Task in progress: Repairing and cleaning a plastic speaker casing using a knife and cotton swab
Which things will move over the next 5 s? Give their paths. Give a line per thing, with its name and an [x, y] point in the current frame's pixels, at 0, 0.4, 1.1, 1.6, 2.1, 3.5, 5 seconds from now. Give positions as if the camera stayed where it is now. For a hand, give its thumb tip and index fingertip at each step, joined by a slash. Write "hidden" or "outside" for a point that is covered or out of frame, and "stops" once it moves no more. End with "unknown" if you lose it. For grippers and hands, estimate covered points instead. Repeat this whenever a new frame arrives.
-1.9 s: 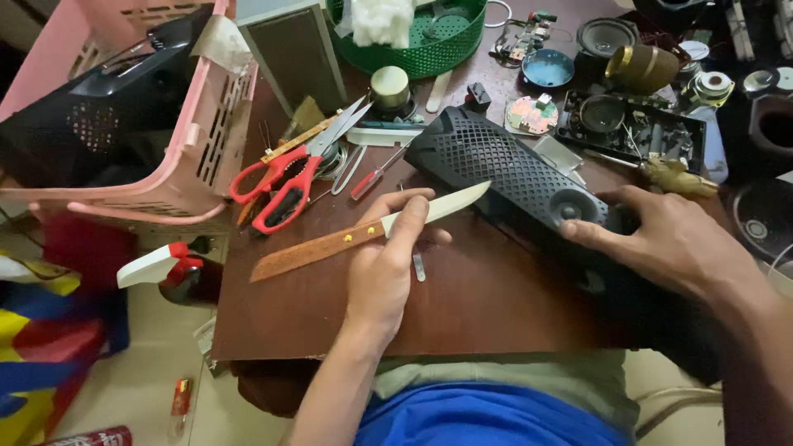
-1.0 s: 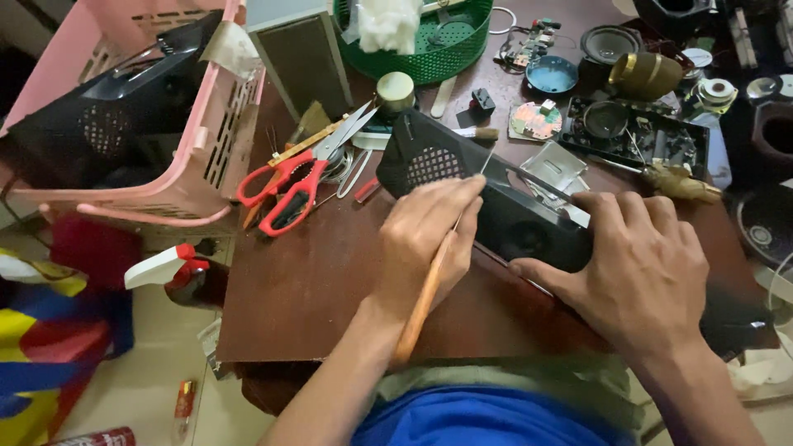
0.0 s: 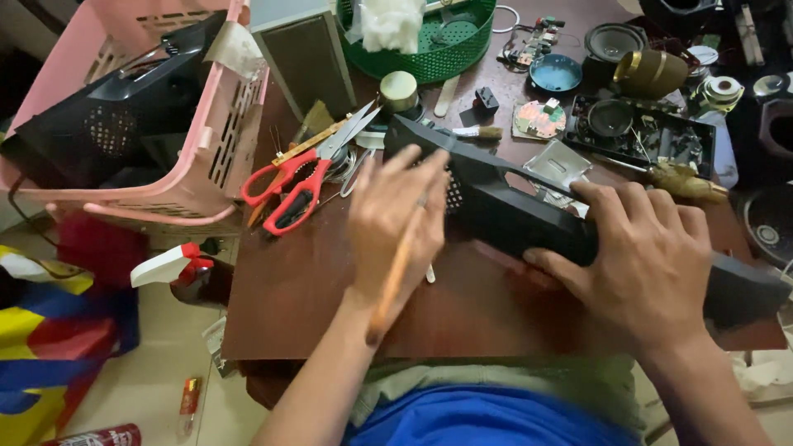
wooden-handled knife: [409, 243] [414, 232] [392, 210] [387, 215] [401, 239] [398, 232] [413, 239]
left hand: [448, 180]/[447, 155] [452, 174]/[451, 150] [418, 152]/[424, 136] [409, 168]/[411, 150] [427, 179]/[426, 156] [423, 174]/[422, 154] [444, 186]/[441, 162]
right hand: [532, 252]/[579, 187] [533, 249]/[581, 182] [546, 233]/[579, 166] [556, 216]/[577, 179] [544, 227]/[575, 186] [546, 220]/[571, 178] [545, 215]/[572, 178]

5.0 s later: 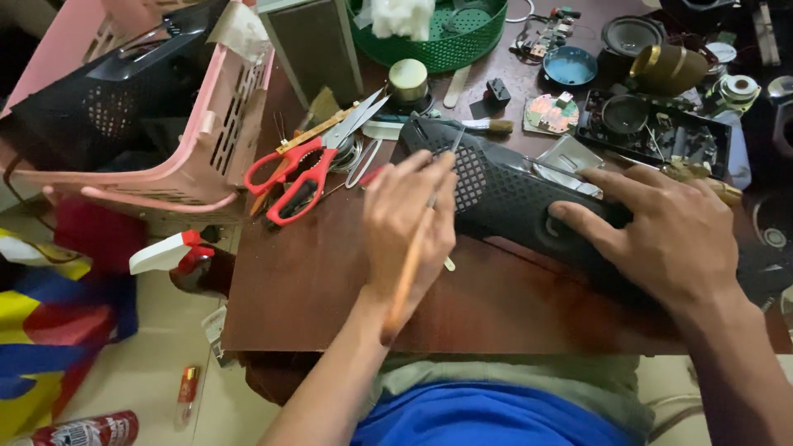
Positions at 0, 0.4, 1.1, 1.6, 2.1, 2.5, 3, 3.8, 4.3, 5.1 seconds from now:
wooden-handled knife: [421, 233] [424, 232] [440, 239] [464, 245] [461, 243] [449, 239] [454, 233] [442, 234] [442, 245] [439, 232]
long black plastic speaker casing: [570, 219] [569, 220] [567, 220] [563, 221] [562, 220] [561, 220] [557, 221] stops
left hand: [455, 179]/[452, 155] [454, 180]/[453, 154] [469, 187]/[477, 172] [485, 187]/[494, 163] [479, 182]/[488, 163] [471, 180]/[480, 164] [493, 191]/[502, 175] [460, 178]/[466, 157] [463, 187]/[472, 166] [465, 175]/[469, 157]
right hand: [556, 211]/[585, 175] [557, 209]/[583, 175] [555, 208]/[582, 173] [547, 214]/[578, 172] [546, 215]/[580, 170] [543, 214]/[577, 170] [541, 215]/[578, 167] [536, 215]/[572, 172] stops

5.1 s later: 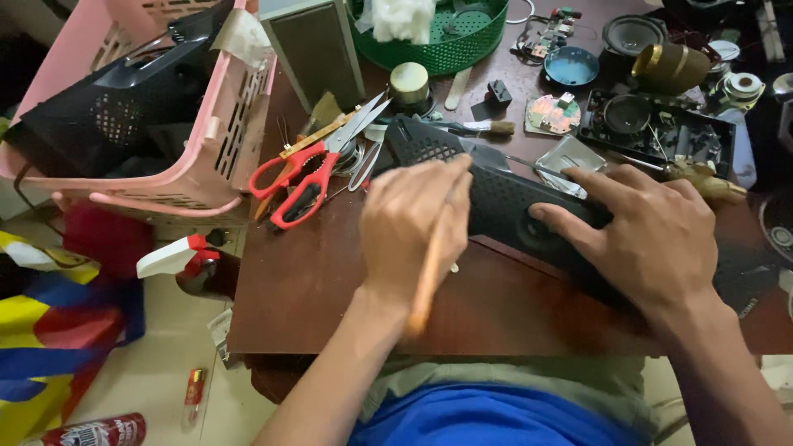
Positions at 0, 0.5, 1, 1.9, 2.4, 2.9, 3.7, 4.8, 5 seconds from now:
wooden-handled knife: [440, 233] [437, 226] [433, 238] [419, 235] [415, 236] [402, 224] [409, 234] [411, 240] [416, 243]
left hand: [465, 176]/[468, 159] [460, 168]/[466, 148] [463, 185]/[467, 163] [451, 181]/[457, 165] [450, 183]/[453, 166] [454, 170]/[449, 167] [454, 174]/[462, 157] [457, 184]/[467, 170] [460, 185]/[470, 173]

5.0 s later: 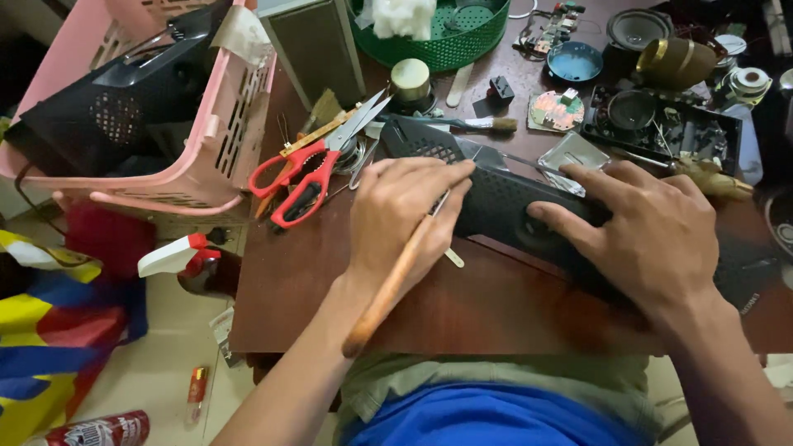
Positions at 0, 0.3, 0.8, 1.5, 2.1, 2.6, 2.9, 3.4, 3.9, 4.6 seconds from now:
wooden-handled knife: [418, 242] [413, 235] [408, 227] [418, 232] [419, 232] [421, 228] [447, 237] [460, 247] [450, 235] [454, 231]
left hand: [462, 183]/[472, 171] [464, 181]/[472, 161] [454, 170]/[459, 156] [462, 171]/[470, 154] [461, 173]/[469, 159] [459, 169]/[467, 154] [475, 176]/[485, 162] [479, 192]/[495, 171] [482, 174]/[495, 160] [481, 173]/[493, 159]

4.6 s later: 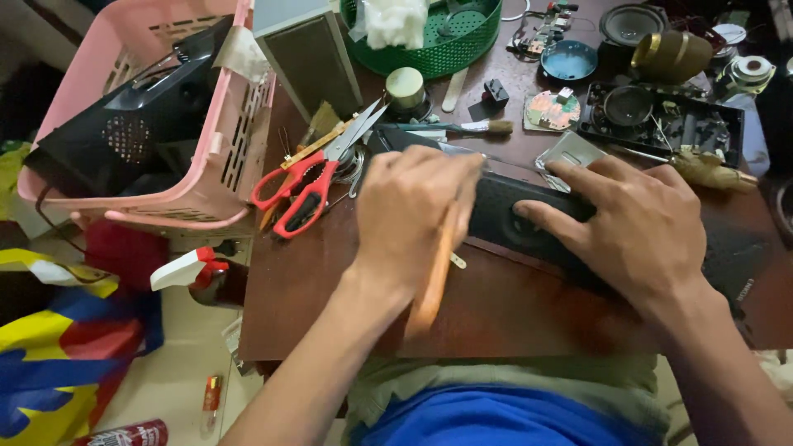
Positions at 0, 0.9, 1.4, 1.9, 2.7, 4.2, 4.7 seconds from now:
wooden-handled knife: [446, 235] [414, 243] [401, 224] [400, 245] [350, 203] [426, 258] [426, 242]
long black plastic speaker casing: [541, 219] [539, 217] [538, 216] [538, 218] [532, 220] [543, 196] [552, 198]
left hand: [470, 178]/[481, 164] [455, 182]/[464, 167] [441, 170]/[448, 154] [454, 187]/[461, 169] [436, 190]/[449, 187] [466, 188]/[469, 176] [476, 181]/[468, 169]
right hand: [522, 212]/[550, 163] [519, 210]/[549, 165] [520, 207]/[551, 167] [519, 210]/[550, 165] [503, 218]/[538, 168] [517, 188]/[568, 149] [538, 216]/[574, 138]

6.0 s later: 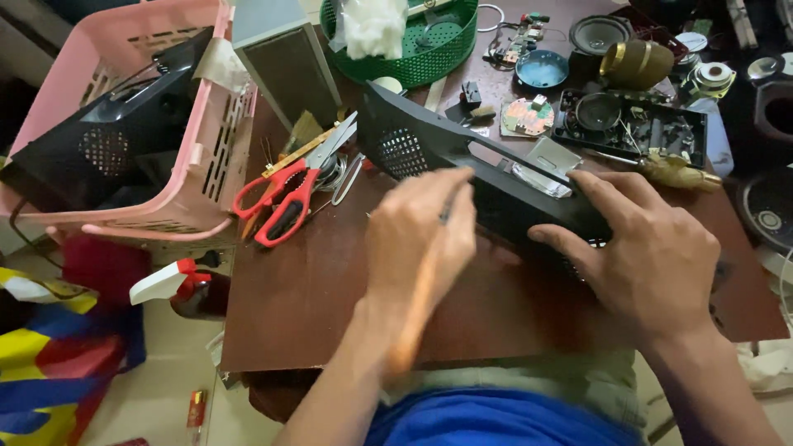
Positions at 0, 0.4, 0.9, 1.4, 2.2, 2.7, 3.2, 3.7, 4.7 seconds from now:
wooden-handled knife: [432, 260] [448, 270] [436, 263] [463, 282] [463, 299] [421, 283] [448, 225] [499, 249] [501, 258]
long black plastic speaker casing: [527, 211] [524, 211] [522, 211] [520, 212] [519, 212] [518, 194] [523, 200] [531, 205] [531, 214]
left hand: [463, 191]/[472, 172] [484, 202]/[491, 179] [463, 189]/[470, 168] [483, 203]/[497, 186] [478, 213]/[487, 187] [450, 221]/[454, 200] [480, 152]/[479, 143] [509, 193]/[522, 188] [510, 189]/[522, 185]
right hand: [535, 230]/[578, 174] [532, 230]/[573, 173] [530, 231]/[572, 174] [530, 234]/[571, 177] [529, 231]/[575, 173] [530, 218]/[581, 165] [534, 220]/[579, 165] [531, 221]/[579, 163] [516, 228]/[569, 176]

